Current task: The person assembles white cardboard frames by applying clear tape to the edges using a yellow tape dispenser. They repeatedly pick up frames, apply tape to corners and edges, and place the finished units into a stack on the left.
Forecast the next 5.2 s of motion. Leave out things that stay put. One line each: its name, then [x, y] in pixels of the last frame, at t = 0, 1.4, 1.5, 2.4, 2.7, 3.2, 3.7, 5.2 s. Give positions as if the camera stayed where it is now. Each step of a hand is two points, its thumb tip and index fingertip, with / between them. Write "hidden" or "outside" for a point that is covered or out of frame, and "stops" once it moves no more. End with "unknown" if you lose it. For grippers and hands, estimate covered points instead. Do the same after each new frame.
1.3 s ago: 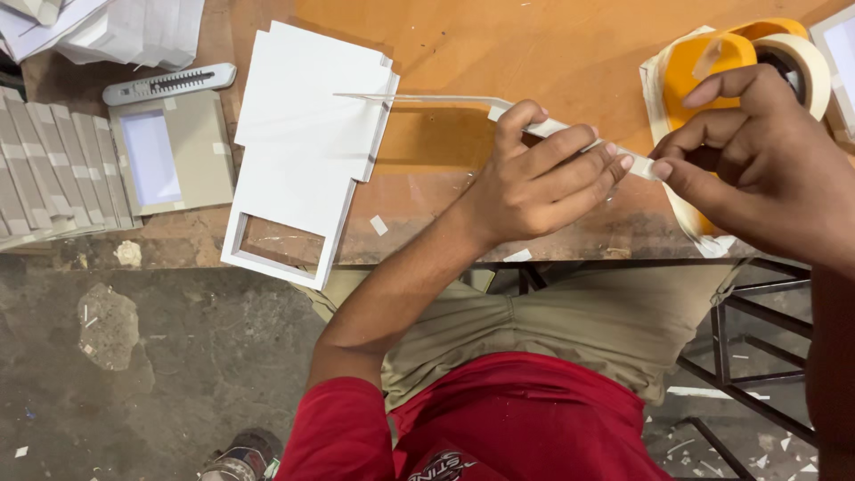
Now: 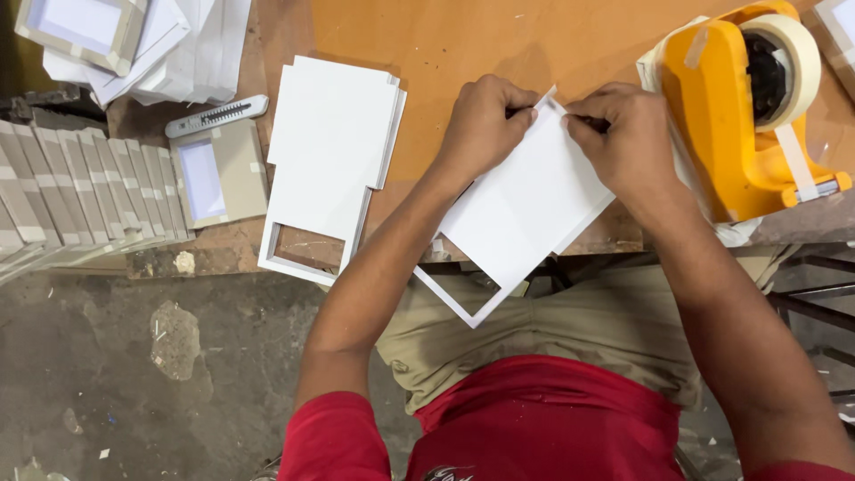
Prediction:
white cardboard box frame with window: [514, 211] [549, 202] [550, 202] [552, 224] [545, 233] [542, 234] [544, 231] [579, 219]
small piece of tape: hidden hidden hidden [684, 143] [652, 193] [641, 200] [644, 158] hidden
left hand: [532, 113]/[538, 102] [496, 106]/[501, 96] [495, 106]/[500, 96] [608, 133]/[611, 125] [627, 209]/[597, 211] [613, 200]/[584, 218] [608, 167]/[618, 145] [516, 129]/[519, 122]
right hand: [571, 124]/[572, 107] [836, 185]/[841, 185] [828, 208]/[842, 205] [695, 155]/[741, 117] [682, 199]/[701, 138] [665, 199]/[686, 144] [695, 136]/[745, 86] [530, 137]/[532, 128]

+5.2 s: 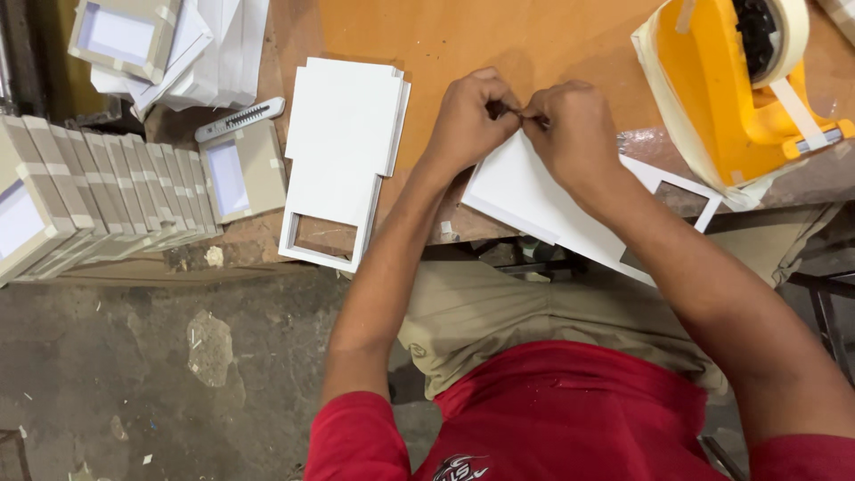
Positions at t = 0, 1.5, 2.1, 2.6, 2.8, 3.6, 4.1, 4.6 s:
white cardboard box frame with window: [581, 200] [557, 165] [498, 136] [521, 174] [513, 150] [536, 200] [537, 242] [539, 254]
small piece of tape: hidden [810, 229] [586, 119] [599, 94] [594, 86] [609, 140] [620, 180] [602, 196]
left hand: [513, 116]/[516, 109] [481, 132]/[481, 104] [460, 176]/[436, 139] [472, 140]/[468, 120] [481, 140]/[470, 117] [492, 170]/[493, 154] [499, 209]/[497, 216] [504, 220]/[496, 227]
right hand: [527, 122]/[528, 113] [810, 243]/[828, 258] [544, 177]/[578, 133] [564, 155]/[610, 81] [559, 146]/[622, 65] [587, 170]/[672, 124] [641, 179]/[649, 97] [610, 195]/[613, 103]

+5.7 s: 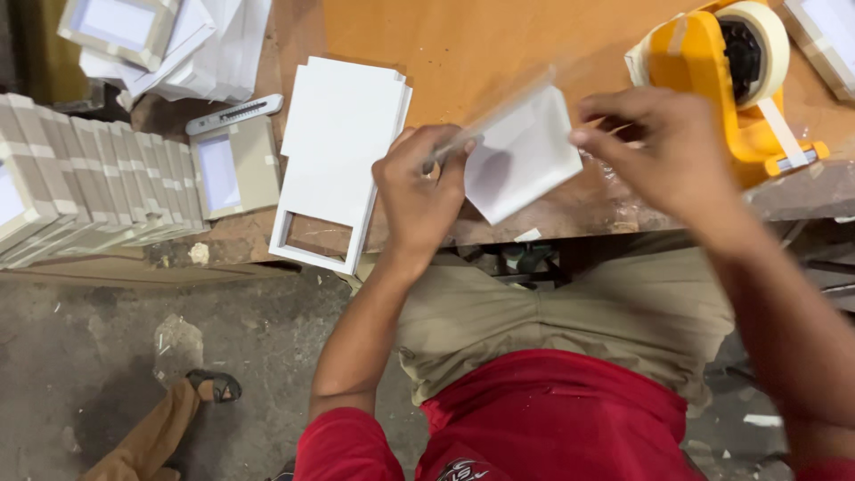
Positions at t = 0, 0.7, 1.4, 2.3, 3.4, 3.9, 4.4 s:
white cardboard box frame with window: [518, 150] [505, 149] [509, 157] [521, 145] [522, 145] [561, 144] [554, 146]
left hand: [465, 150]/[458, 137] [465, 139]/[464, 104] [468, 144]/[470, 122] [486, 160]/[455, 114] [502, 172]/[466, 125] [513, 166]/[479, 115] [534, 155]/[492, 118]
right hand: [580, 137]/[584, 110] [538, 124]/[540, 114] [539, 129]/[533, 108] [789, 126]/[779, 123] [822, 212]/[843, 209] [606, 224]/[612, 202] [601, 213]/[604, 209]

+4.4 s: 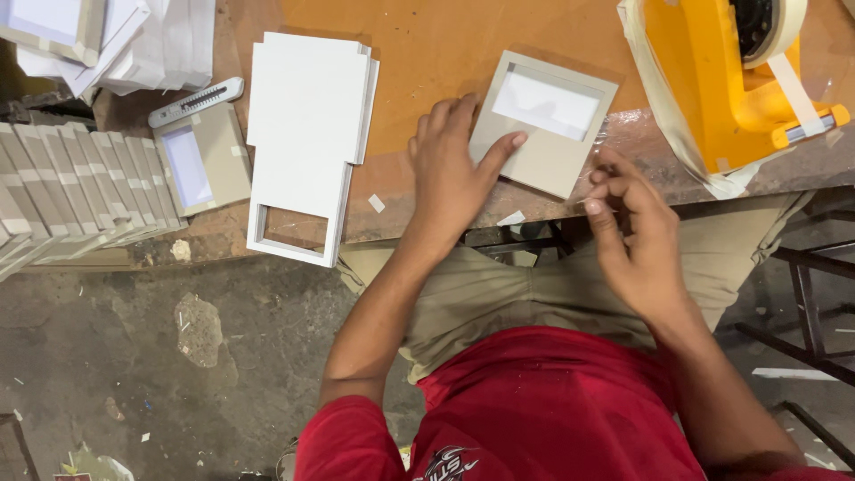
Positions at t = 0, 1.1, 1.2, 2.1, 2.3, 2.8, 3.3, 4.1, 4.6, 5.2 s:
white cardboard box frame with window: [542, 126] [544, 93] [549, 97] [555, 106] [556, 107] [558, 99] [485, 105] [489, 91] stops
small piece of tape: [585, 200] [607, 228] [594, 237] [577, 201] [577, 200] hidden hidden hidden hidden hidden
left hand: [521, 137]/[474, 95] [463, 8]/outside [474, 14]/outside [500, 33]/[474, 6] [500, 31]/[477, 7] [503, 26]/outside outside [421, 120]/[426, 108] [412, 110]/[422, 107] [446, 167]/[437, 127]
right hand: [592, 200]/[596, 196] [611, 233]/[649, 202] [609, 240]/[666, 181] [590, 207]/[629, 128] [591, 208]/[628, 130] [573, 194]/[642, 98] [510, 185]/[509, 169] [442, 139]/[428, 116] [450, 124]/[444, 112] [475, 143]/[445, 111]

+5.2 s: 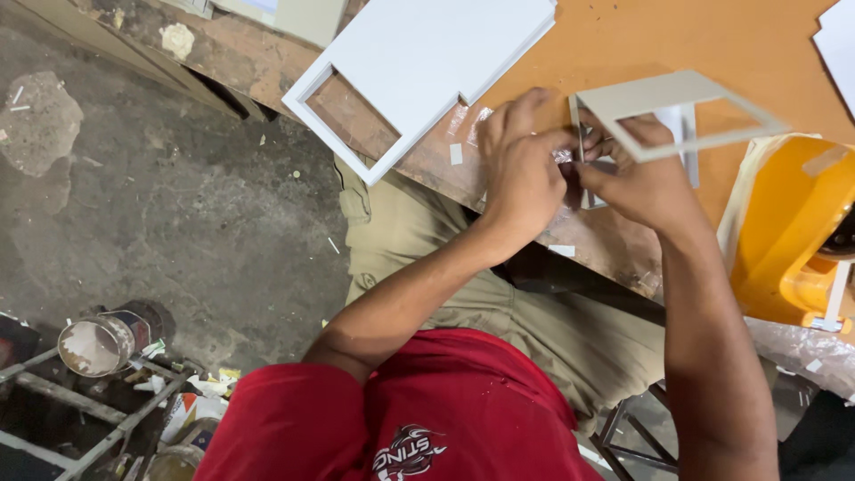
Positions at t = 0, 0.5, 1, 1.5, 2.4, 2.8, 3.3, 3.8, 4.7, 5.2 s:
white cardboard box frame with window: [648, 134] [665, 142] [619, 133] [619, 133] [619, 133] [619, 133] [619, 133] [705, 85] [687, 88] [692, 88]
small piece of tape: hidden hidden hidden hidden hidden hidden outside [684, 196] [663, 155] [664, 157]
left hand: [545, 165]/[565, 125] [544, 153]/[563, 131] [551, 170]/[559, 144] [550, 160]/[559, 130] [526, 157]/[531, 143] [540, 112]/[541, 99] [594, 109]/[598, 96] [673, 153]/[673, 133] [664, 154]/[668, 142] [665, 158]/[668, 147]
right hand: [579, 162]/[578, 116] [604, 201]/[626, 167] [548, 235]/[564, 216] [470, 236]/[479, 218] [646, 172]/[670, 171] [792, 204]/[811, 218] [821, 345]/[829, 345] [688, 207]/[723, 199] [673, 155]/[708, 156] [674, 156]/[713, 158]

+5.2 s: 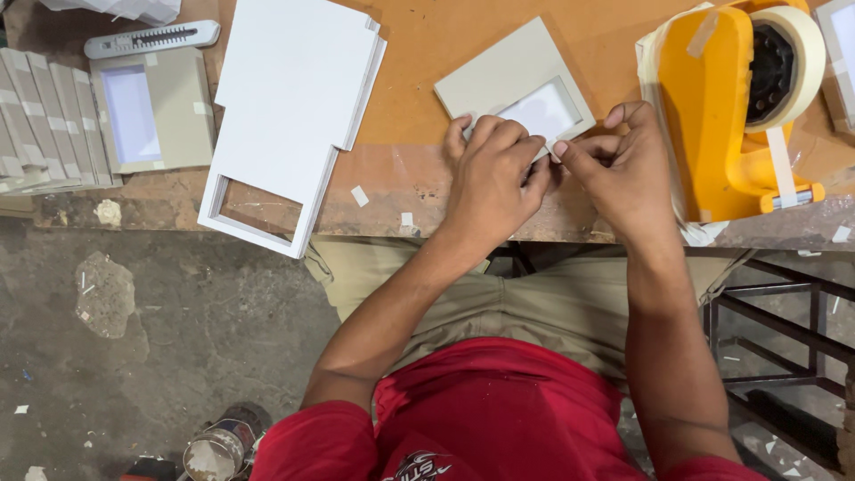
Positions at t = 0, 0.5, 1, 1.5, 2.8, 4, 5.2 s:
white cardboard box frame with window: [516, 96] [511, 99] [509, 87] [500, 95] [520, 86] [523, 86] [472, 42]
small piece of tape: hidden hidden hidden hidden [625, 243] [547, 141] hidden
left hand: [544, 163]/[542, 149] [540, 160]/[534, 147] [528, 162]/[528, 142] [497, 173]/[501, 153] [525, 170]/[519, 140] [537, 167]/[531, 47] [515, 113]/[489, 37]
right hand: [562, 144]/[605, 124] [555, 142]/[597, 145] [588, 106]/[606, 106] [804, 173]/[823, 165] [646, 248]/[688, 229] [553, 141]/[590, 126] [810, 168]/[823, 160]

